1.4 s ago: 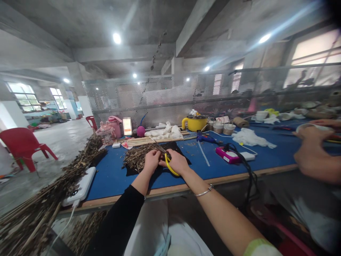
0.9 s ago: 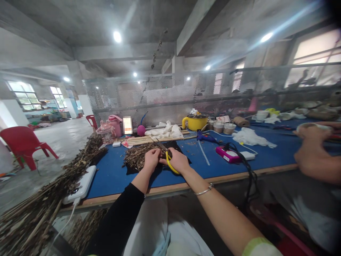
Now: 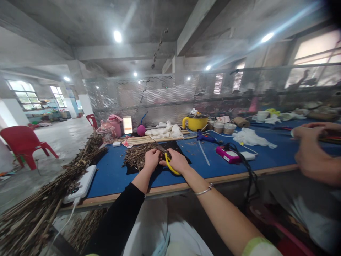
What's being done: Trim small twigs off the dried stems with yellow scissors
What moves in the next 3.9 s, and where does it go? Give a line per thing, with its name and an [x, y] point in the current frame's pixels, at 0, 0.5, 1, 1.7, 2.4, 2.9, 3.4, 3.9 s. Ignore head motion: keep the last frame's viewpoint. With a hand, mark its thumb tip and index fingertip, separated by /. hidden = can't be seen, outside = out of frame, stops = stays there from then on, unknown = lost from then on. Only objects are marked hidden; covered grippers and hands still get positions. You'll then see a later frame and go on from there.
yellow-handled scissors: [167, 157] [168, 156] [167, 157] [169, 154] [175, 149] [174, 149] [170, 150] [168, 154]
left hand: [161, 150]/[162, 153] [159, 152]/[161, 153] [161, 149]/[163, 150] [146, 153]/[146, 152] [154, 149]/[156, 149] [154, 144]/[155, 145] [154, 146]/[155, 144] [162, 153]/[163, 151]
right hand: [161, 163]/[166, 153] [162, 160]/[168, 151] [162, 162]/[167, 153] [164, 156]/[171, 152] [170, 149]/[176, 146] [170, 150]/[175, 147] [165, 155]/[172, 148] [163, 158]/[168, 148]

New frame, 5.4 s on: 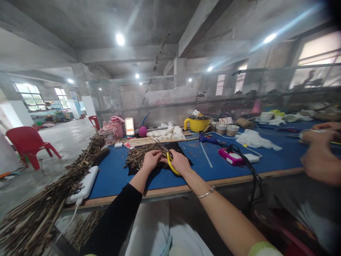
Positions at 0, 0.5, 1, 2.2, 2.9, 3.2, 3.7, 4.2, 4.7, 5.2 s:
yellow-handled scissors: [168, 156] [168, 157] [169, 157] [168, 158] [171, 155] [174, 152] stops
left hand: [162, 153]/[163, 152] [163, 153]/[164, 152] [162, 153]/[162, 151] [160, 153]/[161, 152] [162, 152]/[159, 147] [148, 146]/[146, 142] [142, 158]/[143, 159] [139, 153]/[142, 151] [141, 148]/[143, 150] [153, 146]/[154, 147]
right hand: [163, 160]/[169, 154] [163, 162]/[169, 152] [164, 160]/[170, 154] [163, 164]/[168, 153] [165, 158]/[171, 152] [169, 155]/[174, 149] stops

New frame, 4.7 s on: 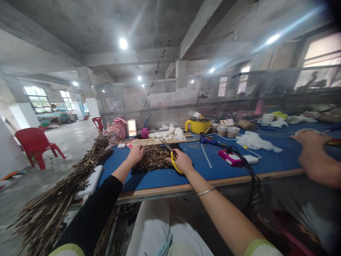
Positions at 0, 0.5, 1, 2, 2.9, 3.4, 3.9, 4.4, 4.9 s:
thin dried stem: hidden [153, 148] [162, 157] [167, 165] [167, 166] [168, 165] [166, 162] stops
left hand: [144, 148]/[145, 151] [155, 147]/[155, 148] [163, 152]/[164, 152] [169, 158]/[168, 160] [168, 160]/[167, 159] [168, 160]/[166, 160] [167, 156]/[166, 158] stops

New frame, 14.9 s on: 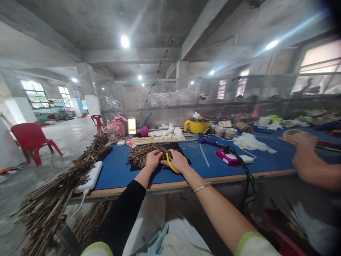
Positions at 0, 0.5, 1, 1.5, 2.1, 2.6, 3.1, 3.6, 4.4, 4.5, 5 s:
yellow-handled scissors: [168, 157] [167, 158] [169, 157] [170, 154] [172, 152] [172, 151] [172, 151] [170, 154] stops
left hand: [164, 153]/[164, 153] [164, 154]/[165, 154] [162, 150]/[162, 151] [159, 168]/[156, 166] [159, 162]/[159, 163] [167, 166]/[165, 163] unknown
right hand: [163, 162]/[169, 153] [163, 162]/[168, 155] [164, 160]/[170, 153] [165, 157]/[172, 151] [167, 155]/[173, 150] [169, 154]/[174, 149] [168, 154]/[174, 149] [165, 159]/[170, 149] stops

